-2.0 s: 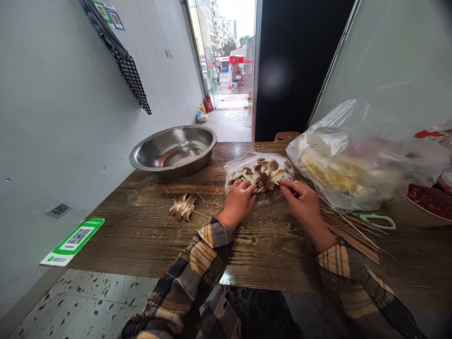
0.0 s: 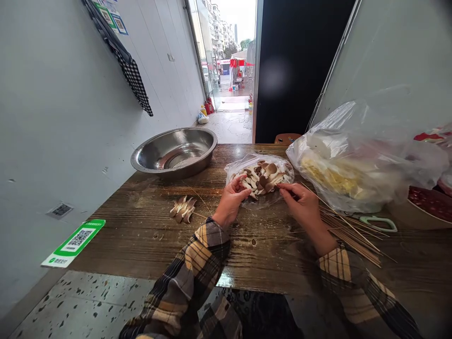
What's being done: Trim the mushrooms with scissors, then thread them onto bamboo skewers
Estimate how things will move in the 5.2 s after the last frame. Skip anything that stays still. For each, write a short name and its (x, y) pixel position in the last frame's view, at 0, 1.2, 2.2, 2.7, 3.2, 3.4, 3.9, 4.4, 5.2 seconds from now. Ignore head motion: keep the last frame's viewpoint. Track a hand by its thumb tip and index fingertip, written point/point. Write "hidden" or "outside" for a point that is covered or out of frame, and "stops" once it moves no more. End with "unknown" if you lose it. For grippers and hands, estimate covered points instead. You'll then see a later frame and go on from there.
bamboo skewer with mushroom pieces: (268, 185) (262, 194) stops
oyster mushroom piece: (247, 186) (242, 187) (246, 186) (244, 186) (243, 187) (244, 187) (247, 189) (253, 190) (255, 191)
left hand: (253, 190)/(247, 177) (242, 181)/(244, 182) (246, 184)/(244, 184) (240, 179)/(245, 182) (247, 185)/(244, 185) (247, 185)/(244, 186) (249, 187)/(246, 189) (254, 191)/(252, 193) (255, 187)/(254, 191)
right hand: (282, 190)/(276, 187) (273, 199)/(267, 197) (273, 200)/(267, 197) (274, 199)/(267, 197) (273, 200)/(267, 198) stops

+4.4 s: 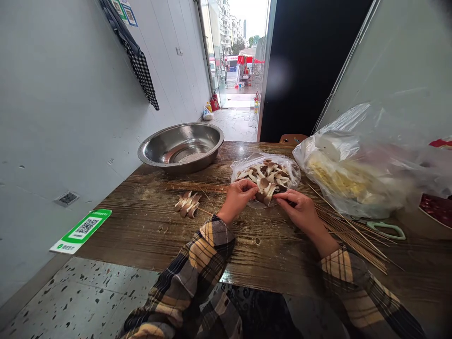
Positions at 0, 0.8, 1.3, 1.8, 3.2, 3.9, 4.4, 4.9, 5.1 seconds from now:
bamboo skewer with mushroom pieces: (268, 193) (268, 194) (272, 196) (283, 185) (281, 186) (272, 194) stops
oyster mushroom piece: (260, 188) (262, 189) (267, 192) (276, 182) (275, 183) (266, 191) stops
left hand: (261, 189)/(258, 191) (262, 185)/(261, 189) (268, 189)/(265, 196) (250, 177)/(252, 178) (253, 194)/(256, 193) (254, 182)/(249, 180) (255, 180)/(251, 179) (257, 183)/(252, 182) (257, 184)/(253, 183)
right hand: (278, 199)/(272, 198) (276, 199)/(271, 200) (277, 198)/(273, 201) (287, 192)/(285, 193) (286, 192)/(284, 192) (278, 199)/(274, 201) stops

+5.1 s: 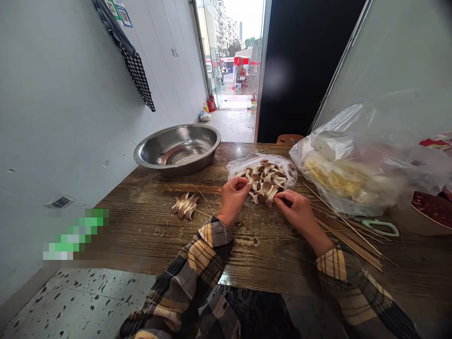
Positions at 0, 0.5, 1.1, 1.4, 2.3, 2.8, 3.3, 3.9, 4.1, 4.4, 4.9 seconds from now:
bamboo skewer with mushroom pieces: (270, 195) (269, 195) (268, 193) (284, 182) (275, 187) (272, 193) stops
oyster mushroom piece: (265, 192) (265, 192) (265, 190) (282, 177) (272, 184) (268, 190) stops
oyster mushroom piece: (251, 183) (256, 187) (258, 188) (278, 174) (268, 181) (263, 187) stops
left hand: (254, 185)/(250, 184) (257, 188)/(256, 187) (259, 186)/(258, 187) (252, 186)/(256, 185) (252, 184)/(254, 176) (247, 179)/(248, 176) (247, 183)/(242, 178) (250, 182)/(247, 183) (248, 181)/(245, 182) (248, 181)/(246, 182) (252, 182)/(250, 182)
right hand: (276, 199)/(273, 201) (275, 199)/(272, 201) (275, 199)/(272, 199) (288, 190)/(285, 189) (282, 193)/(278, 194) (278, 197)/(275, 198) stops

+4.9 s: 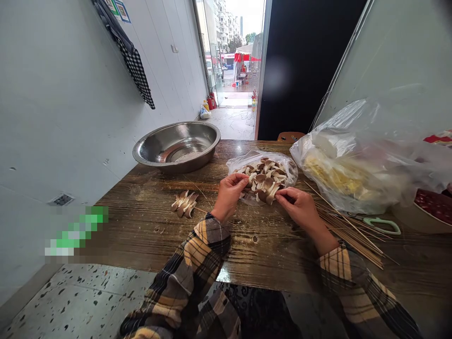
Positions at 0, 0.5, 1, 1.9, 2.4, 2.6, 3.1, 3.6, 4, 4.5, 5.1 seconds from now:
bamboo skewer with mushroom pieces: (270, 191) (269, 191) (268, 192) (261, 191) (262, 190) (263, 191) (272, 185) (283, 178) (282, 179) stops
oyster mushroom piece: (251, 179) (252, 180) (254, 184) (252, 184) (253, 183) (255, 184) (263, 179) (275, 172) (273, 172) (271, 173) (270, 174)
left hand: (251, 180)/(250, 180) (253, 182)/(252, 182) (253, 180)/(253, 181) (252, 180)/(253, 178) (255, 181)/(258, 182) (258, 183)/(260, 185) (247, 175)/(251, 176) (247, 182)/(250, 182) (243, 194)/(245, 197) (242, 191)/(242, 193) (246, 182)/(247, 182)
right hand: (277, 196)/(274, 197) (277, 197)/(273, 198) (274, 197)/(272, 199) (272, 199)/(267, 199) (273, 198)/(266, 198) (273, 198)/(267, 199) (281, 192)/(276, 192) (290, 187)/(286, 187) (288, 188)/(284, 188) stops

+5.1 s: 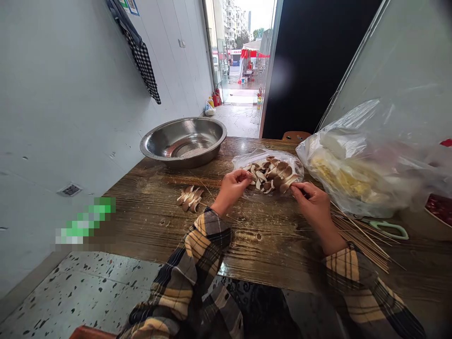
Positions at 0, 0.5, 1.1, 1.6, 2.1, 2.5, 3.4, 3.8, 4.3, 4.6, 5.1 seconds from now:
bamboo skewer with mushroom pieces: (285, 179) (275, 186) stops
oyster mushroom piece: (276, 172) (266, 181) (262, 185) stops
left hand: (252, 179)/(252, 179) (246, 173)/(245, 169) (252, 180)/(251, 169) (252, 175)/(247, 168) (254, 174)/(249, 170) (255, 177)/(255, 171) (255, 177)/(252, 176) stops
right hand: (292, 188)/(288, 188) (284, 194)/(280, 194) stops

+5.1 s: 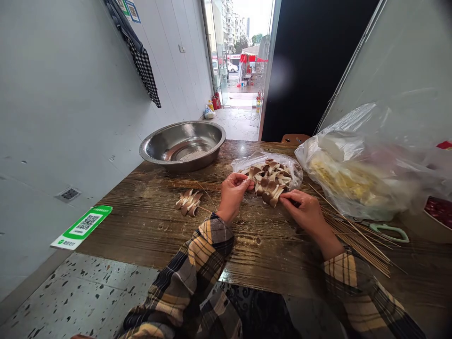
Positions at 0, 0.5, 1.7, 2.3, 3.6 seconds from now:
bamboo skewer with mushroom pieces: (272, 192) (272, 192) (269, 193) (284, 181) (266, 192)
oyster mushroom piece: (252, 176) (254, 180) (257, 186) (272, 170) (256, 185)
left hand: (254, 179)/(248, 179) (255, 182)/(252, 181) (260, 184)/(260, 187) (244, 174)/(246, 174) (257, 178)/(258, 185)
right hand: (282, 199)/(277, 200) (282, 199)/(278, 200) (279, 200)/(276, 202) (290, 192)/(287, 192) (277, 201)/(272, 200)

